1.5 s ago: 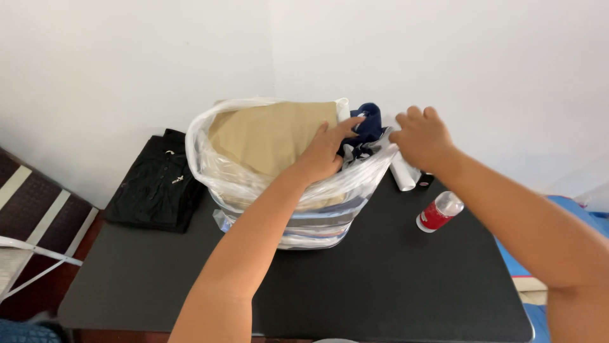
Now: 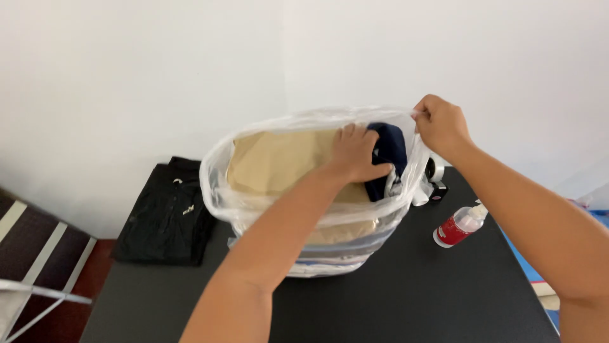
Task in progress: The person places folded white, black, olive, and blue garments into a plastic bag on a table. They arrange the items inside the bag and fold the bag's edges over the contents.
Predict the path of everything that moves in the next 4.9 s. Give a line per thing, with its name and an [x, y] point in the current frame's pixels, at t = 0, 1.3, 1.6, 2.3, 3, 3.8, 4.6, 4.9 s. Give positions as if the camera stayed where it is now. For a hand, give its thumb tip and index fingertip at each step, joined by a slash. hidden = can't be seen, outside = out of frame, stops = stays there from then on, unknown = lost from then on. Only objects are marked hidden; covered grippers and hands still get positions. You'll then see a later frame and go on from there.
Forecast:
clear plastic bag of folded clothes: [316, 195] [317, 205] [320, 193] [308, 198] [299, 200] [304, 212] stops
small navy blue garment: [387, 157] [354, 180] stops
left hand: [388, 168]/[373, 140] [197, 134]/[200, 140] [196, 174]/[221, 131] [270, 159]/[269, 143] [284, 184]/[276, 181] [297, 162]/[275, 131] [289, 196]/[291, 176] [288, 190]/[285, 168]
right hand: [417, 117]/[416, 120] [444, 119]/[441, 135] [445, 162]/[447, 128] [338, 160]/[336, 154] [299, 187]/[304, 187] [318, 156]/[322, 128] [297, 189]/[302, 191] [304, 184]/[307, 174]

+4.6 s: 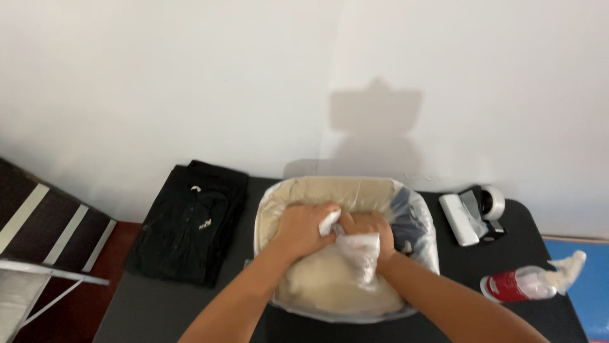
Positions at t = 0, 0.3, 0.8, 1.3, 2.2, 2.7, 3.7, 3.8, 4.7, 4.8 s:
clear plastic bag of folded clothes: [344, 248] [345, 253] [358, 267] [354, 251] [347, 250] [357, 253] [366, 249] [368, 252] [358, 249] [365, 253]
left hand: [333, 234]/[336, 210] [335, 231]/[332, 202] [284, 180]/[300, 185] [314, 233]/[297, 193] [338, 230]/[321, 238] [323, 209]/[324, 233] [311, 201]/[287, 164] [298, 194]/[271, 164] [303, 237]/[326, 231] [296, 246]/[313, 251]
right hand: [342, 225]/[347, 227] [350, 220]/[354, 207] [480, 188]/[461, 169] [394, 242]/[416, 205] [353, 224]/[364, 241] [428, 195]/[427, 178] [440, 198]/[497, 182] [451, 192]/[525, 179] [478, 208]/[460, 184] [448, 237]/[410, 202]

